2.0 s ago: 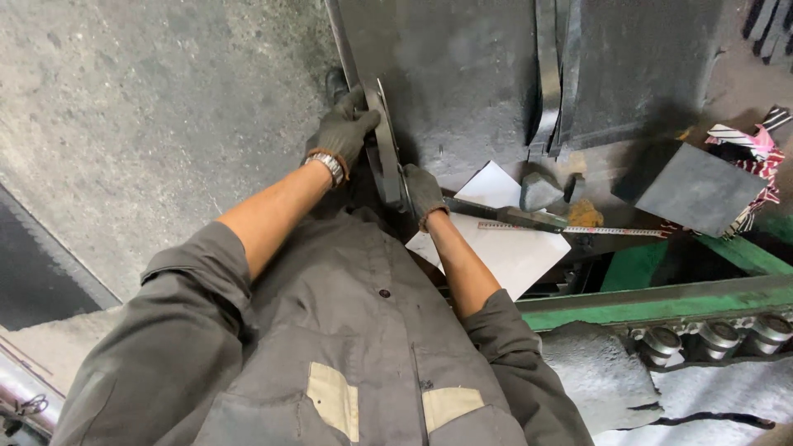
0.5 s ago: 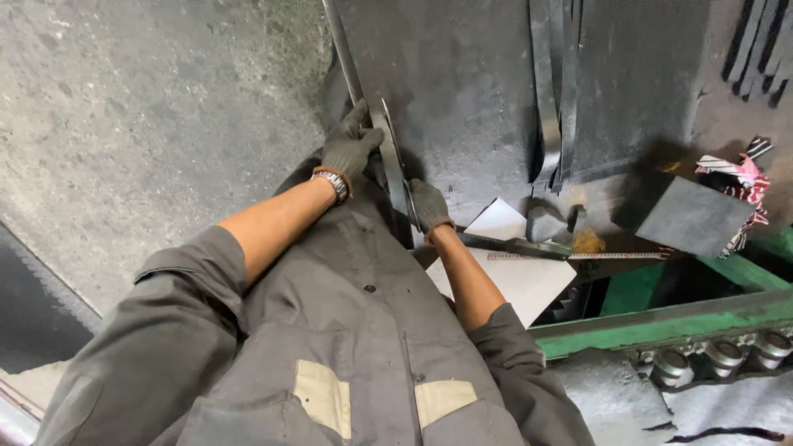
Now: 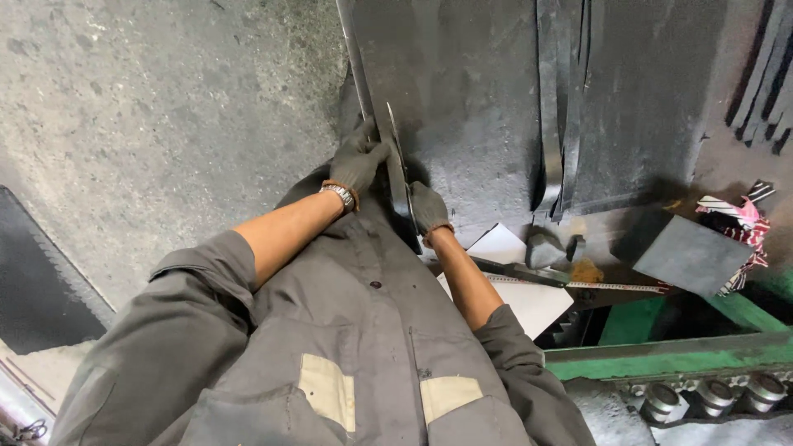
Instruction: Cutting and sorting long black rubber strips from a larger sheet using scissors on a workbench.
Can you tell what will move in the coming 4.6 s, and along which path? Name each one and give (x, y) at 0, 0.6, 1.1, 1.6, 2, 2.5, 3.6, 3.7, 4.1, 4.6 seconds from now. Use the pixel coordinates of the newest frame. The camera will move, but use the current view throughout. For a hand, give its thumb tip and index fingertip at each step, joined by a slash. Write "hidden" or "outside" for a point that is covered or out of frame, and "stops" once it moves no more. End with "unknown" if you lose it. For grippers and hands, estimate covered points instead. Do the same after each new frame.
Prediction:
metal scissors: (404, 171) (404, 175) (400, 154) (399, 150) (395, 147) (392, 117) (390, 113) (387, 99) (386, 79) (382, 81)
long black rubber strip: (395, 171) (392, 156) (390, 145) (387, 137) (382, 126) (383, 118) (378, 99) (376, 93) (375, 84) (366, 64)
left hand: (389, 149)/(382, 122) (381, 123)/(364, 94) (379, 121)/(367, 95) (377, 95)/(368, 71) (371, 83)/(355, 53) (370, 83)/(358, 52) (363, 41)/(351, 14) (363, 44)/(354, 15) (362, 37)/(353, 10) outside
right hand: (396, 191)/(406, 194) (397, 188)/(408, 197) (395, 176)/(405, 182) (393, 164)/(400, 171) (390, 160)/(400, 171) (388, 139)/(398, 148) (390, 130)/(396, 141) (391, 118)/(397, 129) (382, 99)/(391, 112) (375, 94)/(389, 114)

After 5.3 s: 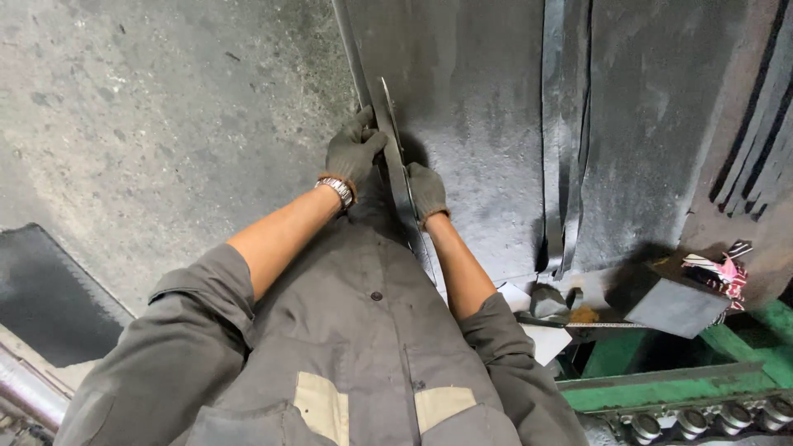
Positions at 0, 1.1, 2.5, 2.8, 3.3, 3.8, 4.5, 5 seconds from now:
metal scissors: (400, 150) (393, 115) (383, 75) (383, 81) (384, 82) (384, 84) (374, 33) (370, 37)
long black rubber strip: (393, 161) (384, 126) (374, 81) (369, 69) (370, 67) (369, 66) (358, 29) outside
left hand: (385, 132)/(380, 102) (374, 98)/(362, 64) (365, 46)/(355, 9) outside (353, 5)/outside (352, 4)/outside outside outside
right hand: (392, 169)/(405, 178) (379, 139)/(397, 148) (370, 103)/(388, 112) (378, 103)/(388, 112) (379, 103)/(390, 114) (382, 101)/(392, 116) (364, 55)/(379, 73) (360, 52)/(379, 74)

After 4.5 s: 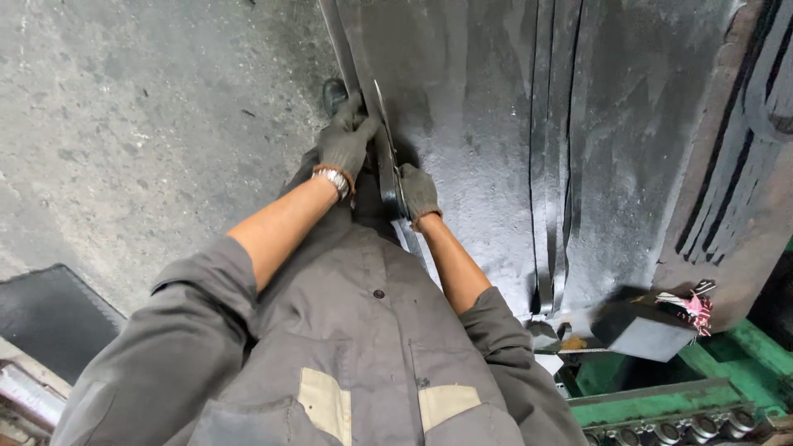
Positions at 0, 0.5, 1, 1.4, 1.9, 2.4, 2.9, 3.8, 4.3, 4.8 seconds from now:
metal scissors: (393, 150) (390, 154) (385, 123) (383, 116) (382, 122) (377, 90) (375, 78) (367, 39) stops
long black rubber strip: (384, 164) (374, 134) (371, 104) (369, 99) (368, 93) (362, 72) (361, 63) (355, 40) stops
left hand: (379, 119)/(369, 92) (365, 95)/(347, 61) (367, 97)/(359, 56) (368, 94)/(351, 57) (360, 66)/(340, 32) (358, 66)/(341, 28) (353, 18)/outside (346, 6)/outside outside outside
right hand: (385, 170)/(397, 177) (382, 168)/(397, 179) (376, 142)/(391, 158) (375, 138)/(391, 152) (374, 141)/(391, 152) (368, 114)/(385, 131) (366, 104)/(384, 118) (359, 68)/(378, 86) (358, 67)/(374, 83) (352, 64)/(373, 84)

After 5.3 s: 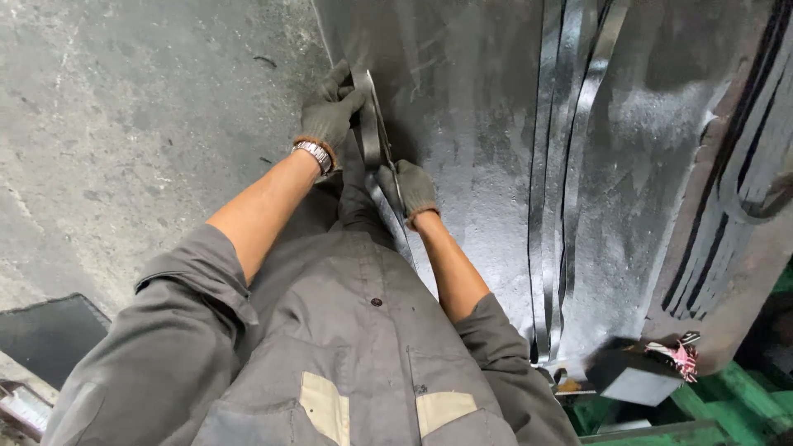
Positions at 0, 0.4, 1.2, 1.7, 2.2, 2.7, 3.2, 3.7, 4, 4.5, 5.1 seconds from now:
metal scissors: (385, 142) (381, 113) (379, 117) (373, 85) (373, 86) (369, 89) (363, 73) (382, 77) (380, 84) stops
long black rubber strip: (370, 146) (371, 142) (368, 144) (366, 137) (365, 131) (353, 131) (331, 118) (322, 110) (352, 103) (439, 151) (542, 190)
left hand: (361, 92)/(347, 61) (365, 92)/(353, 56) (350, 45)/(330, 17) (350, 52)/(341, 20) (339, 4)/outside outside outside (316, 38)/(328, 3) (324, 30)/(352, 9) outside outside
right hand: (378, 166)/(392, 175) (375, 133)/(389, 144) (375, 132)/(385, 143) (370, 101)/(382, 115) (368, 96)/(380, 111) (360, 98)/(377, 115) (359, 84)/(372, 100) (380, 108)/(411, 94) (369, 177)/(363, 176) (430, 374)/(434, 379) (542, 381)/(544, 388)

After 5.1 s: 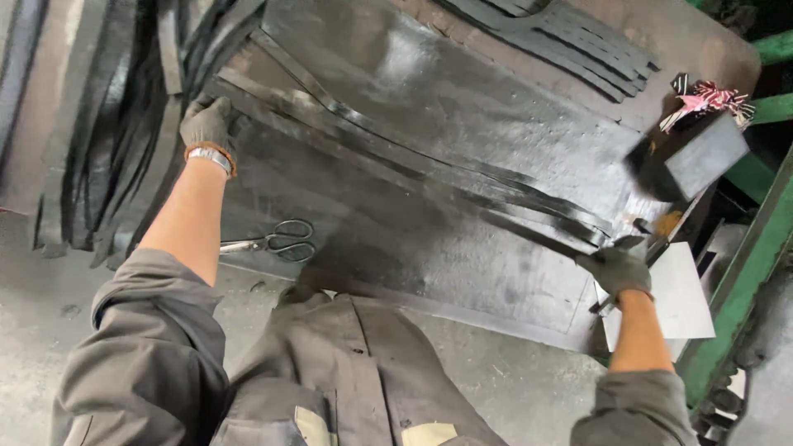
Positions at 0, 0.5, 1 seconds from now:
left hand: (195, 102)/(191, 100) (232, 228)/(236, 227) (89, 374)/(104, 364)
right hand: (574, 267)/(594, 267) (387, 240)/(396, 229) (134, 316)/(141, 300)

